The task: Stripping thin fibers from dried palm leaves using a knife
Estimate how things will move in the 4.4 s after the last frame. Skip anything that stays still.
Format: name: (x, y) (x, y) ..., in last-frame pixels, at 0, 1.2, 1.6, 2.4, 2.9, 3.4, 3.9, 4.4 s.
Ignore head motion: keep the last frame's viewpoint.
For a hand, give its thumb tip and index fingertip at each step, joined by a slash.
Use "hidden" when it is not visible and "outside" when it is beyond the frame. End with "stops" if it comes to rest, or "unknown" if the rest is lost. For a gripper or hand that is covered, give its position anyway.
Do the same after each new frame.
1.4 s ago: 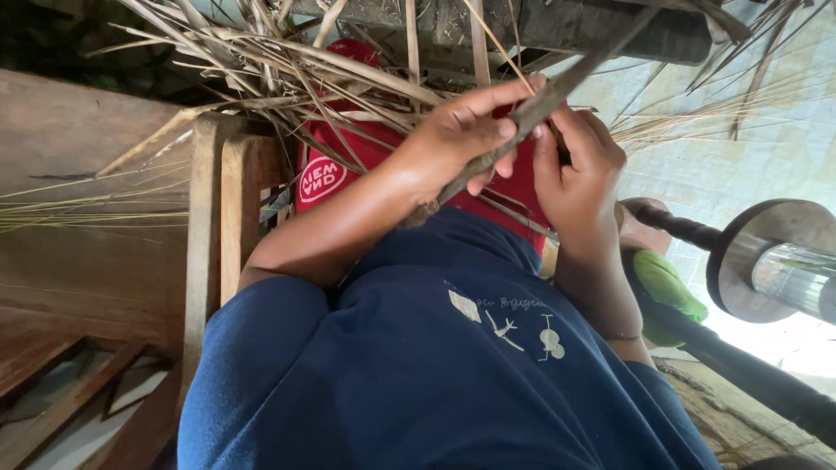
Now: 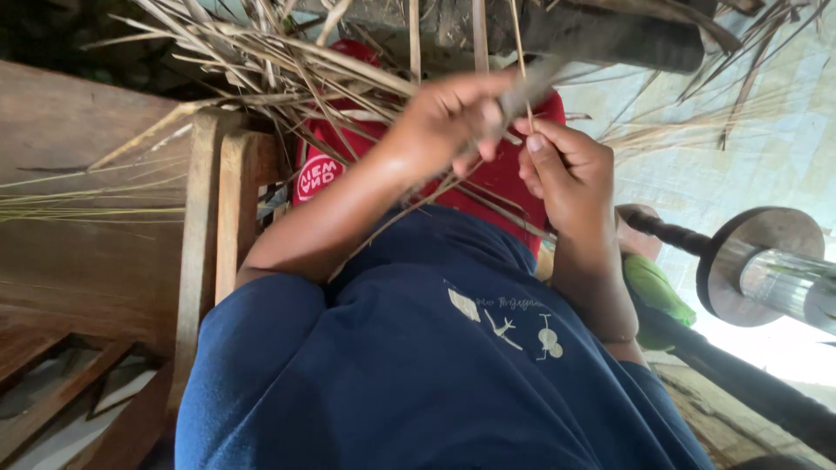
long metal knife: (522, 94) (524, 113) (521, 105) (373, 73) (544, 138) (547, 126) (556, 142) (547, 122)
thin dried palm leaf rib: (521, 63) (503, 73) (502, 70) (527, 71) (544, 70) (544, 68) (552, 76) (542, 72)
left hand: (495, 108)/(520, 79) (492, 131)/(520, 94) (488, 123)/(515, 90) (359, 7)/outside (516, 150)/(542, 98) (518, 136)/(546, 101) (522, 153)/(558, 117) (516, 137)/(539, 105)
right hand: (533, 138)/(522, 118) (524, 148)/(507, 154) (527, 153)/(508, 157) (541, 140)/(521, 142) (549, 132)/(539, 129) (550, 125)/(535, 151) (554, 130)/(547, 146) (547, 134)/(544, 142)

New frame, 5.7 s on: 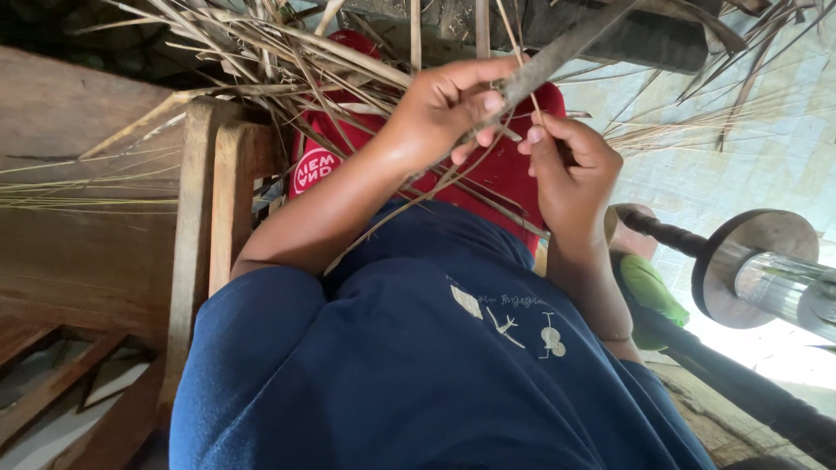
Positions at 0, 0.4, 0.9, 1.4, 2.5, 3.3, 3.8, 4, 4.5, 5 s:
long metal knife: (525, 81) (538, 103) (532, 129) (538, 106) (540, 133) (533, 99) (473, 55) (364, 75) (477, 101) (547, 105)
thin dried palm leaf rib: (519, 59) (522, 56) (526, 54) (523, 57) (530, 68) (516, 59) (499, 78) (504, 76) (591, 44) (539, 49)
left hand: (498, 103)/(518, 65) (510, 121)/(537, 93) (509, 144)/(538, 99) (507, 126)/(533, 83) (508, 144)/(539, 102) (502, 120)/(526, 78) (454, 69)/(473, 31) (379, 9)/(383, 13) (474, 105)/(496, 53) (517, 123)/(548, 88)
right hand: (536, 131)/(538, 117) (541, 131)/(546, 123) (539, 133)/(538, 118) (536, 137)/(541, 119) (537, 141)/(546, 135) (540, 144)/(541, 134) (535, 147)/(536, 137) (545, 142)/(546, 133) (566, 126)/(577, 118) (560, 128)/(546, 106)

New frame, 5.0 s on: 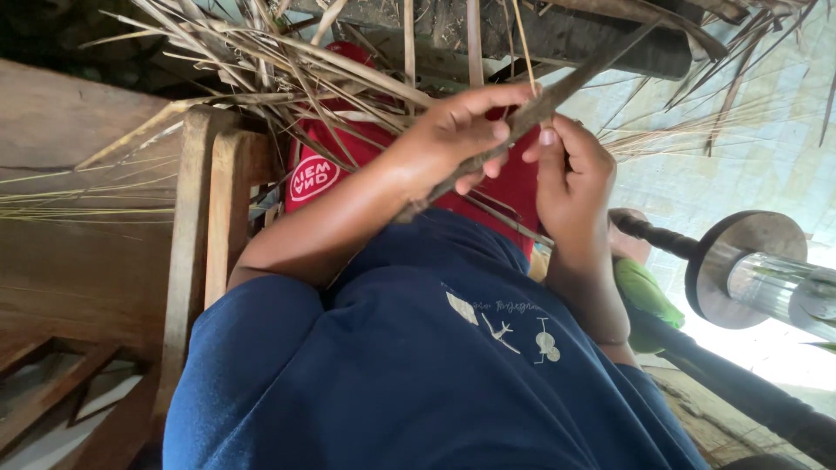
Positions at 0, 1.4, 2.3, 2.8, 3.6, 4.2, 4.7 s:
long metal knife: (536, 111) (542, 115) (512, 81) (518, 96) (539, 109) (530, 113) (523, 139)
thin dried palm leaf rib: (526, 57) (507, 60) (504, 64) (501, 60) (514, 58) (523, 59) (520, 84)
left hand: (507, 129)/(536, 95) (511, 130)/(521, 94) (482, 113)/(504, 68) (485, 118)/(507, 83) (504, 121)/(524, 80) (499, 124)/(522, 81) (497, 143)/(522, 118)
right hand: (548, 133)/(535, 112) (544, 127)/(536, 129) (525, 138)/(515, 124) (525, 140)/(511, 135) (528, 137)/(526, 136) (522, 143)/(519, 143) (511, 136)/(504, 146)

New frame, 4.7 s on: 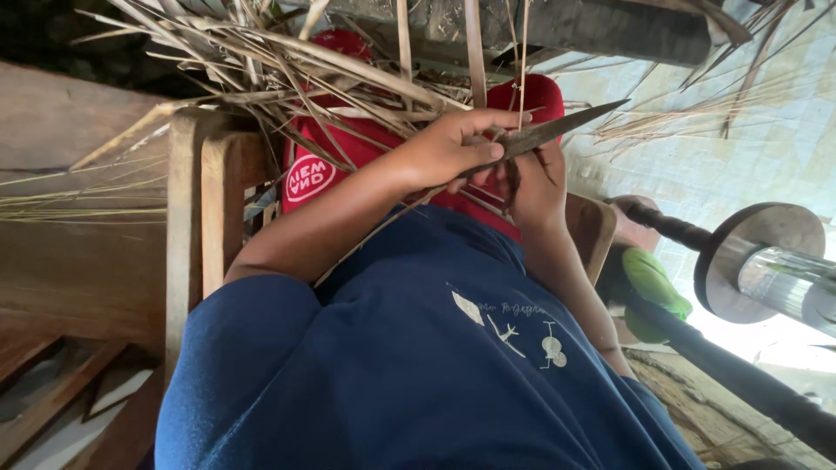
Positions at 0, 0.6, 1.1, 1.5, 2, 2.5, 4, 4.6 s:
long metal knife: (525, 141) (536, 152) (534, 142) (535, 158) (522, 148) (452, 69) (468, 99) (518, 142)
thin dried palm leaf rib: (522, 81) (528, 100) (519, 97) (528, 100) (510, 99) (490, 107) (472, 95) (489, 97)
left hand: (498, 146)/(524, 118) (505, 159)/(528, 127) (506, 154)/(525, 125) (504, 171)/(529, 140) (498, 164)/(524, 137) (446, 72)/(461, 42) (458, 109)/(478, 79) (484, 156)/(505, 113)
right hand: (513, 137)/(506, 147) (526, 162)/(513, 171) (526, 158)/(512, 176) (521, 164)/(513, 192) (517, 165)/(505, 183) (506, 166)/(490, 168) (509, 165)/(506, 147) (505, 163)/(496, 155)

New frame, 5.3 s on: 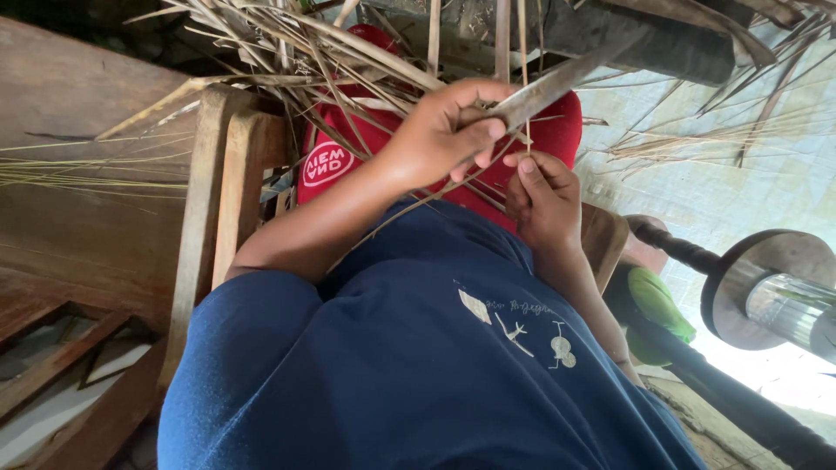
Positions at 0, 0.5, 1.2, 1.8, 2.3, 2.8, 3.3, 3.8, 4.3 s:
long metal knife: (526, 104) (537, 116) (536, 131) (539, 135) (520, 69) (537, 124) (544, 159) (543, 166) (546, 180)
thin dried palm leaf rib: (525, 78) (530, 83) (542, 86) (536, 90) (531, 104) (512, 91) (532, 101) (540, 105) (562, 108)
left hand: (500, 128)/(520, 97) (517, 136)/(524, 119) (513, 149)/(538, 110) (524, 148)/(551, 107) (490, 103)/(500, 60) (511, 137)/(534, 111) (525, 168)/(552, 135) (518, 174)/(546, 144) (520, 185)/(556, 155)
right hand: (525, 161)/(508, 161) (526, 161)/(506, 171) (531, 163)/(518, 173) (533, 172)/(513, 184) (525, 174)/(516, 186) (504, 168)/(525, 145) (532, 161)/(525, 163) (540, 154)/(536, 199) (550, 166)/(554, 211)

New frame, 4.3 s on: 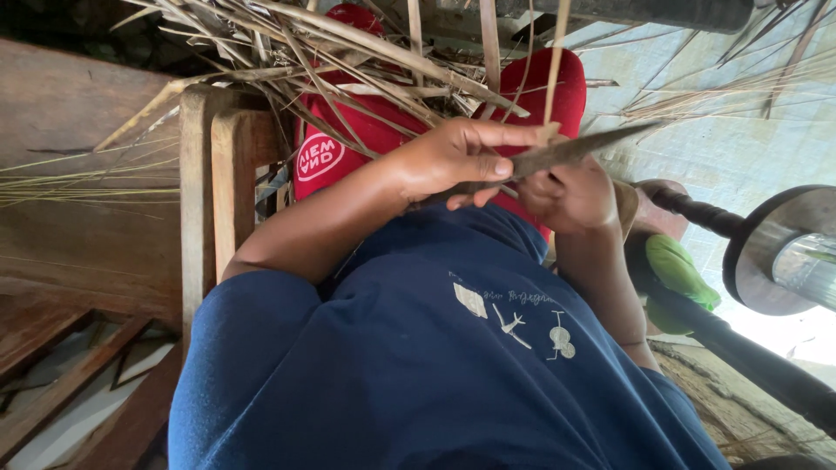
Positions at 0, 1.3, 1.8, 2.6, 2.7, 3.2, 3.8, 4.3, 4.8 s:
long metal knife: (538, 159) (532, 132) (534, 119) (528, 123) (528, 123) (528, 144) (521, 141) (518, 126) (472, 67)
thin dried palm leaf rib: (553, 78) (531, 72) (535, 66) (516, 70) (516, 70) (522, 82) (511, 82) (504, 78) (496, 89)
left hand: (510, 167)/(548, 131) (511, 141)/(530, 114) (512, 128)/(531, 92) (505, 135)/(526, 108) (505, 136)/(523, 109) (503, 153)/(529, 123) (498, 151)/(521, 140) (499, 139)/(525, 117) (459, 78)/(477, 50)
right hand: (543, 143)/(551, 190) (536, 128)/(533, 136) (534, 124)/(525, 104) (535, 132)/(517, 139) (535, 129)/(517, 147) (524, 134)/(525, 179) (520, 147)/(509, 162) stops

